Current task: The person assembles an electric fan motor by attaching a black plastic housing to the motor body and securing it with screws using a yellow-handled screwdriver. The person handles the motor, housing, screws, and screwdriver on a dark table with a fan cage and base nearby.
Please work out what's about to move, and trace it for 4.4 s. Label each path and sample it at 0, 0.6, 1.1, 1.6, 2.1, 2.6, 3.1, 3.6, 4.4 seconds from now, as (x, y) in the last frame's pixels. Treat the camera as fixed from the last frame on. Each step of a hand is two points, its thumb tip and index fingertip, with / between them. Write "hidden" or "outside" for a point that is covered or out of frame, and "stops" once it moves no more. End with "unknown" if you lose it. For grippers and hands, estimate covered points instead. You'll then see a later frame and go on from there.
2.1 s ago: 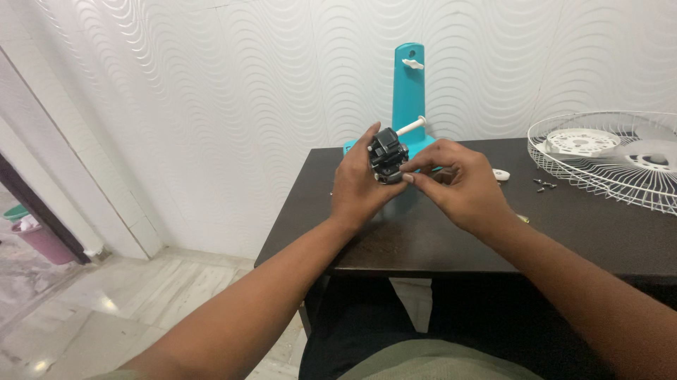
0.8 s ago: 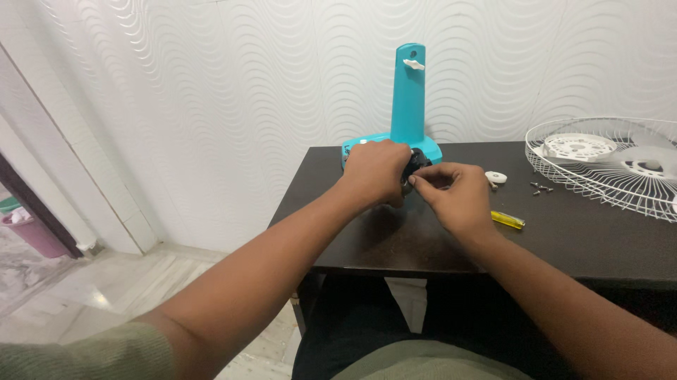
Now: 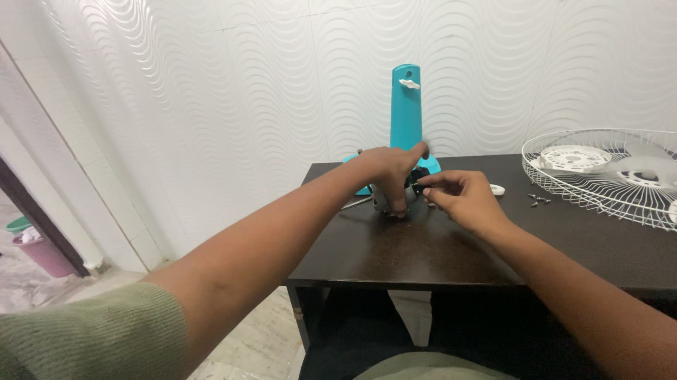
yellow-handled screwdriver: (498, 224) (498, 224) (498, 224) (498, 224) (469, 179) (449, 176) (446, 174) (445, 171) (447, 176)
left hand: (397, 215)/(421, 157) (394, 208)/(426, 164) stops
right hand: (426, 192)/(420, 185) (421, 188)/(413, 178) (422, 191)/(415, 181) (466, 212)/(481, 208) (477, 187)/(477, 177) (457, 183)/(457, 175) (457, 180)/(457, 170) (459, 175)/(453, 165) (454, 179)/(456, 171)

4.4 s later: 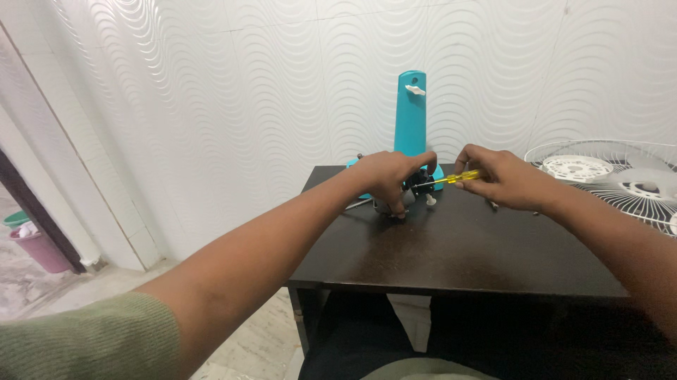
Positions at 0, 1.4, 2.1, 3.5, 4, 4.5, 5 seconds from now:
right hand: (455, 185)/(458, 176) (447, 187)/(454, 180) (447, 189)/(455, 178) (445, 180)/(459, 188) (441, 185)/(447, 181) (440, 188)/(447, 179) (440, 188)/(435, 179)

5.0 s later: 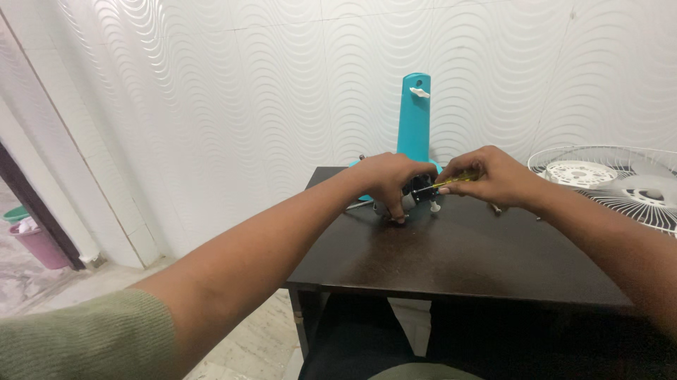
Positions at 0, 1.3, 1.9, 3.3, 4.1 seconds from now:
yellow-handled screwdriver: (450, 182) (444, 200) (460, 207) (448, 212) (447, 215)
left hand: (399, 225)/(431, 182) (390, 228)/(429, 194) (394, 226)/(437, 189) (392, 229)/(437, 195) (392, 231)/(440, 199)
right hand: (442, 193)/(438, 184) (439, 192)/(439, 210) (461, 210)/(455, 198) (454, 217)/(446, 208) (453, 221)/(446, 214)

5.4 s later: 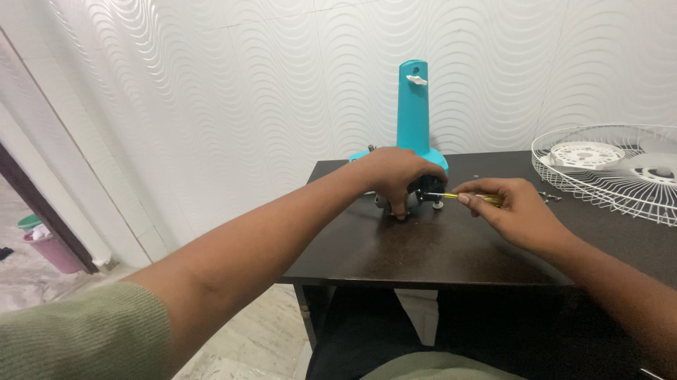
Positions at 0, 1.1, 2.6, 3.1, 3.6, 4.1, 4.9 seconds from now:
fan motor with black plastic housing: (413, 191) (410, 193) (414, 194) (418, 193) (427, 201) (422, 196) (422, 205)
yellow-handled screwdriver: (461, 197) (450, 193) (513, 219) stops
left hand: (398, 220)/(443, 182) (395, 220)/(439, 187) (406, 220)/(437, 170) (409, 219)/(434, 172) (419, 232)/(447, 186) (417, 227)/(445, 187) (425, 235)/(439, 181)
right hand: (461, 201)/(454, 197) (447, 189)/(448, 190) (558, 217)/(571, 202) (550, 216)/(555, 204) (547, 216)/(551, 201) (548, 215)/(555, 210) (456, 193)/(456, 201)

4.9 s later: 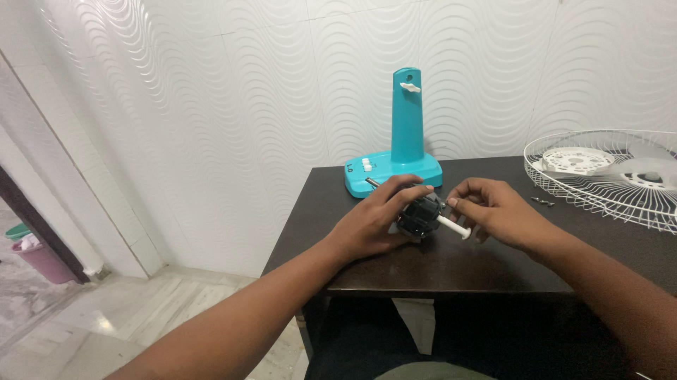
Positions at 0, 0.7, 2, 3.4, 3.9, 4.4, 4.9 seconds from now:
fan motor with black plastic housing: (415, 212) (420, 215) (455, 206) (430, 187) stops
small metal screw: (446, 203) (444, 199) (476, 205) hidden (464, 181) (453, 183) (454, 187)
left hand: (419, 242)/(431, 188) (420, 243)/(435, 195) (476, 235)/(469, 154) (453, 199)/(433, 169) (455, 203)/(436, 168) (456, 207)/(435, 168) (459, 213)/(435, 168)
right hand: (449, 200)/(449, 207) (452, 205)/(446, 202) (483, 205)/(478, 208) (480, 210)/(481, 201) (473, 186)/(469, 181) (460, 187)/(457, 185) (461, 189)/(460, 190)

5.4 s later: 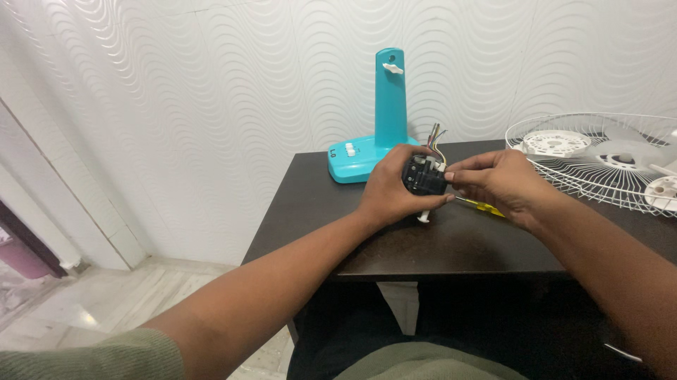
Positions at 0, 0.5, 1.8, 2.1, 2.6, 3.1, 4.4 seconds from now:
yellow-handled screwdriver: (486, 208) hidden hidden hidden (489, 206) (489, 139) (485, 148)
small metal screw: (444, 174) (448, 181) (459, 182) (459, 180) hidden hidden hidden
left hand: (449, 200)/(432, 154) (451, 205)/(437, 160) (447, 212)/(438, 164) (447, 209)/(437, 160) (447, 203)/(437, 157) (441, 186)/(425, 148) (443, 190)/(426, 149)
right hand: (452, 174)/(449, 175) (456, 182)/(452, 181) (464, 182)/(462, 190) (462, 180)/(463, 189) (492, 216)/(504, 207) (505, 144)/(502, 134) (503, 160)/(496, 143)

